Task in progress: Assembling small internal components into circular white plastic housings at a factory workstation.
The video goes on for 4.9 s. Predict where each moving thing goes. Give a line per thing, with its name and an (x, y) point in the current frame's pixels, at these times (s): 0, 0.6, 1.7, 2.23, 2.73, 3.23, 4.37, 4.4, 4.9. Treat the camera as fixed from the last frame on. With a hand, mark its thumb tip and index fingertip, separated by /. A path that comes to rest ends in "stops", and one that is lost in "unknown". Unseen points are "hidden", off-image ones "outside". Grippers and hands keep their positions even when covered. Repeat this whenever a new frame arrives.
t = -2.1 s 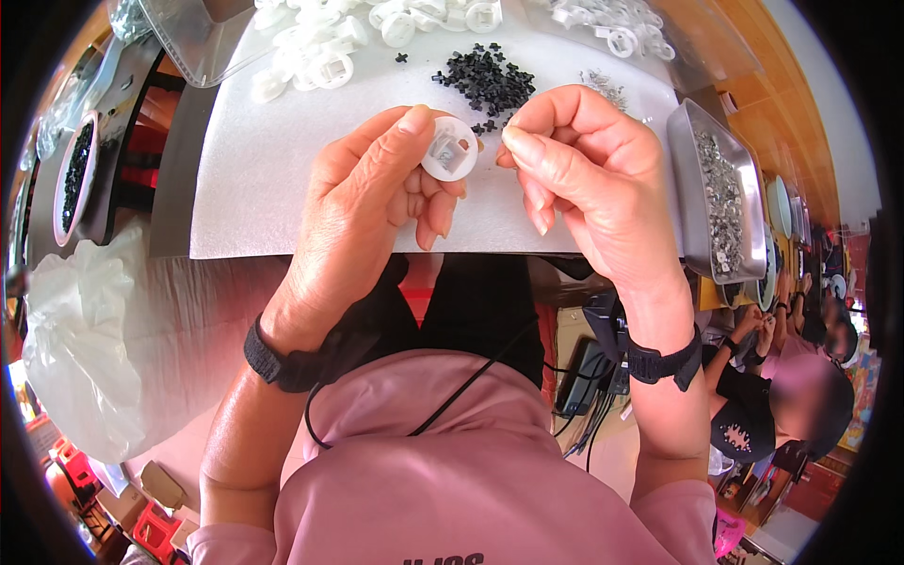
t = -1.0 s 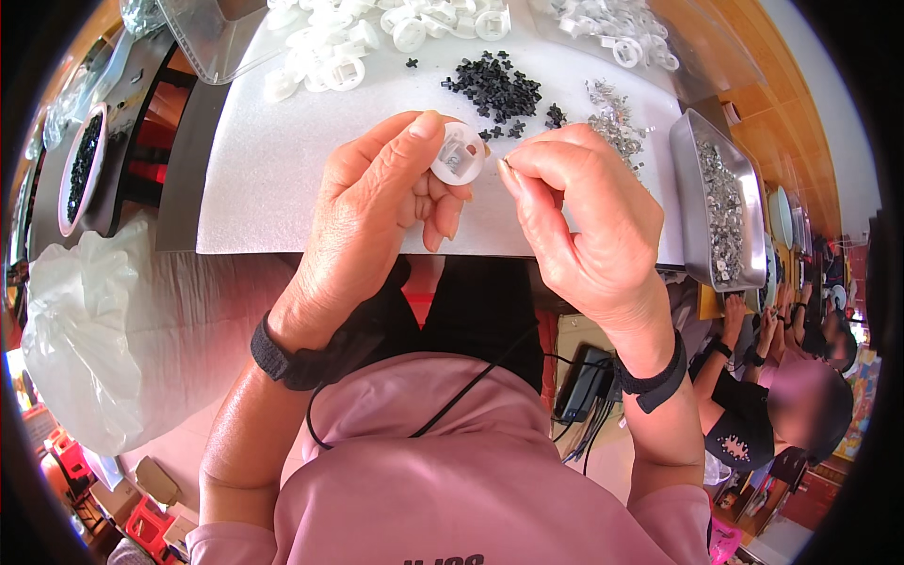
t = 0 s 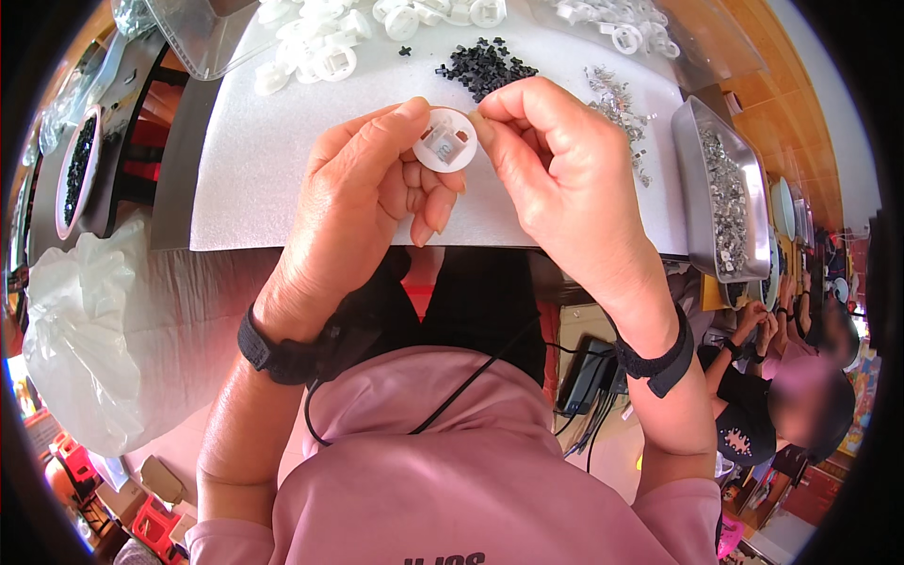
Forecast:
small black cross-shaped piece: hidden hidden (483, 117) (460, 120) (435, 125) hidden (432, 126) (434, 126) (438, 136)
left hand: (414, 101)/(458, 168) (413, 100)/(462, 163) (407, 86)/(461, 155) (409, 76)/(456, 164) (406, 74)/(450, 174) (401, 68)/(450, 172) (402, 78)/(448, 155) (402, 81)/(449, 156) (405, 83)/(462, 149)
right hand: (491, 133)/(492, 127) (490, 134)/(496, 128) (495, 113)/(496, 129) (504, 101)/(497, 127) (451, 121)/(474, 133) (444, 116)/(464, 127) (455, 167)/(449, 129) (457, 162)/(452, 122) (450, 143)/(463, 164)

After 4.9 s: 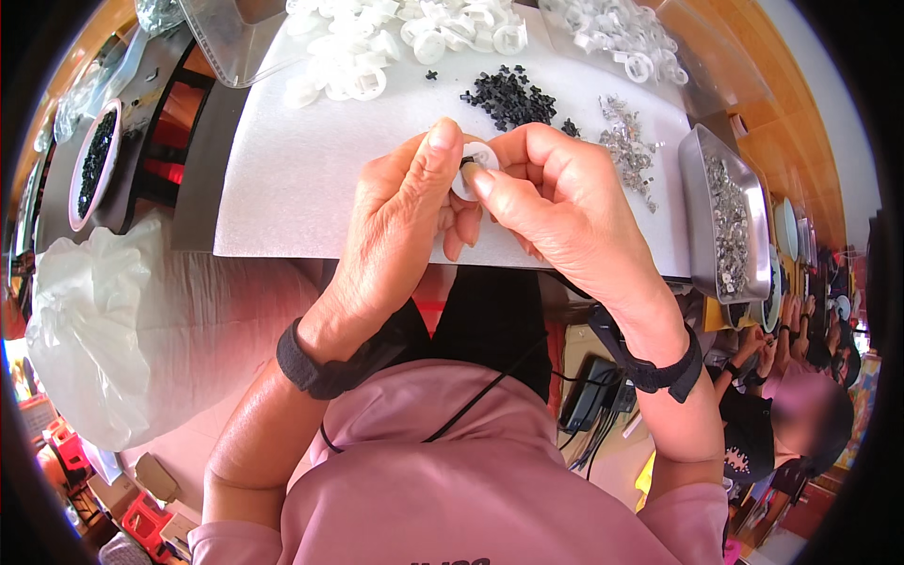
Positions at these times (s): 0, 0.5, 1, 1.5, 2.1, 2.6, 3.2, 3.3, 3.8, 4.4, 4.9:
round white plastic housing: (475, 168) (477, 178) (479, 160) (480, 151) (486, 160) (484, 168) (479, 155) (481, 157) (491, 163) outside hidden
small black cross-shaped piece: (466, 162) (468, 159) (469, 155) (475, 152) (480, 163) (476, 164) (472, 153) (474, 155) (484, 165) outside hidden
left hand: (440, 112)/(486, 175) (458, 125)/(487, 191) (450, 119)/(494, 154) (452, 123)/(488, 135) (466, 135)/(496, 143) (463, 138)/(499, 152) (449, 127)/(485, 136) (454, 133)/(487, 139) (473, 147)/(489, 136) (470, 158)/(489, 139) (479, 169)/(506, 165)
right hand: (480, 171)/(488, 189) (480, 175)/(481, 191) (490, 160)/(487, 155) (482, 180)/(502, 154) (491, 187)/(497, 153) (489, 178)/(496, 157) (489, 187)/(495, 150) (492, 184)/(495, 147) (485, 186)/(506, 147) outside (475, 49)/(457, 32)

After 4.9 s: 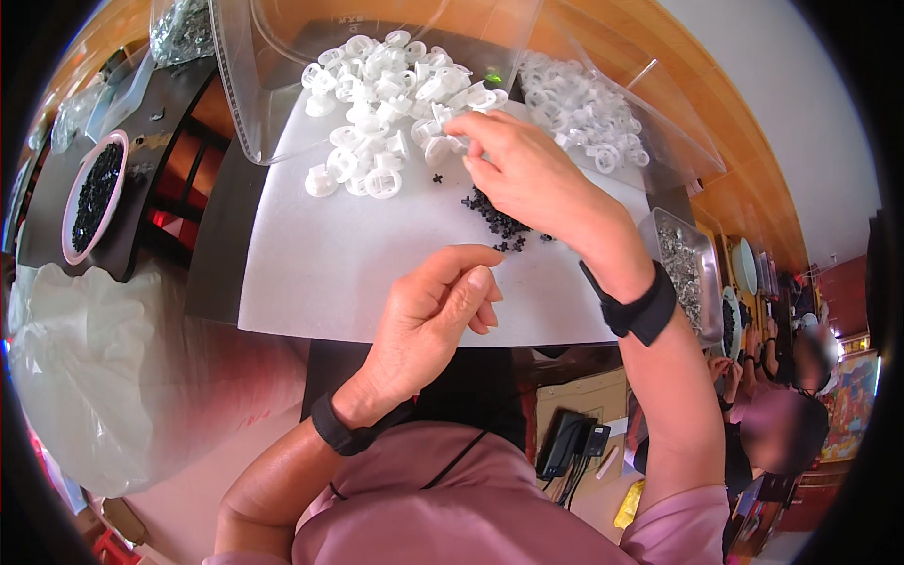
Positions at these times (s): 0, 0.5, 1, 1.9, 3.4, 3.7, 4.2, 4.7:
round white plastic housing: (438, 151) (435, 147) (477, 237) (479, 262) (484, 261) (484, 262) (485, 264) (484, 272)
small silver metal clip: hidden hidden hidden (576, 201) (533, 265) (535, 267) (540, 269) (482, 262)
left hand: (480, 271)/(499, 264) (478, 266)/(496, 256) (452, 240)/(470, 211) (463, 251)/(485, 241) (474, 246)/(487, 245) (474, 248)/(487, 244) (466, 238)/(488, 252) (465, 240)/(484, 271)
right hand: (474, 155)/(459, 136) (459, 136)/(467, 138) (486, 231)/(501, 250) (580, 216)/(576, 228) (553, 269)/(553, 262) (550, 273)/(554, 267) (556, 267)/(561, 264) (494, 280)/(502, 282)

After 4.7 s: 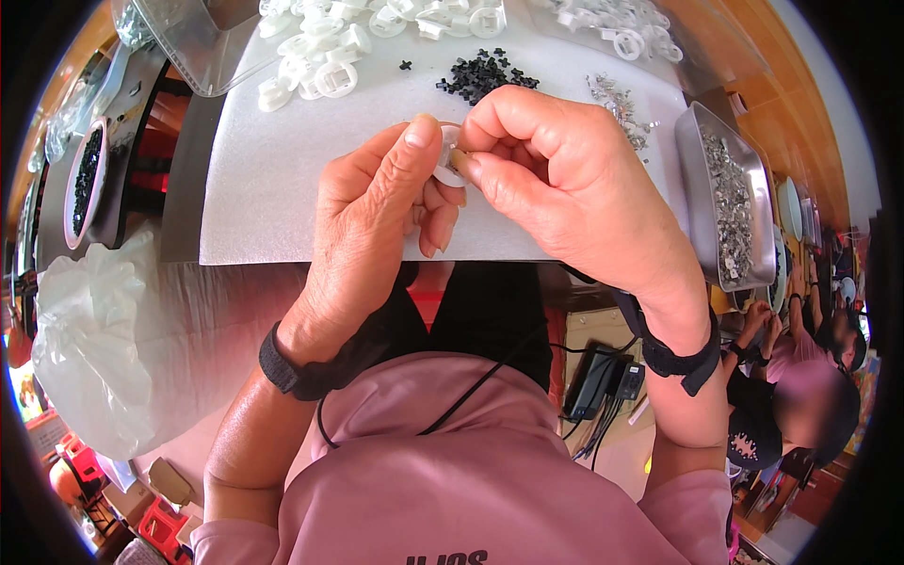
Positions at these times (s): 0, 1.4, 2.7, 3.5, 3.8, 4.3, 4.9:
left hand: (417, 115)/(464, 162) (426, 113)/(470, 162) (425, 111)/(473, 159) (413, 109)/(462, 162) (417, 110)/(470, 150) (426, 118)/(471, 129) (424, 122)/(466, 127)
right hand: (473, 170)/(484, 172) (481, 159)/(480, 156) (485, 179)/(470, 165) (488, 213)/(464, 172) (492, 185)/(480, 158) (457, 158)/(464, 163) (473, 177)/(467, 184)

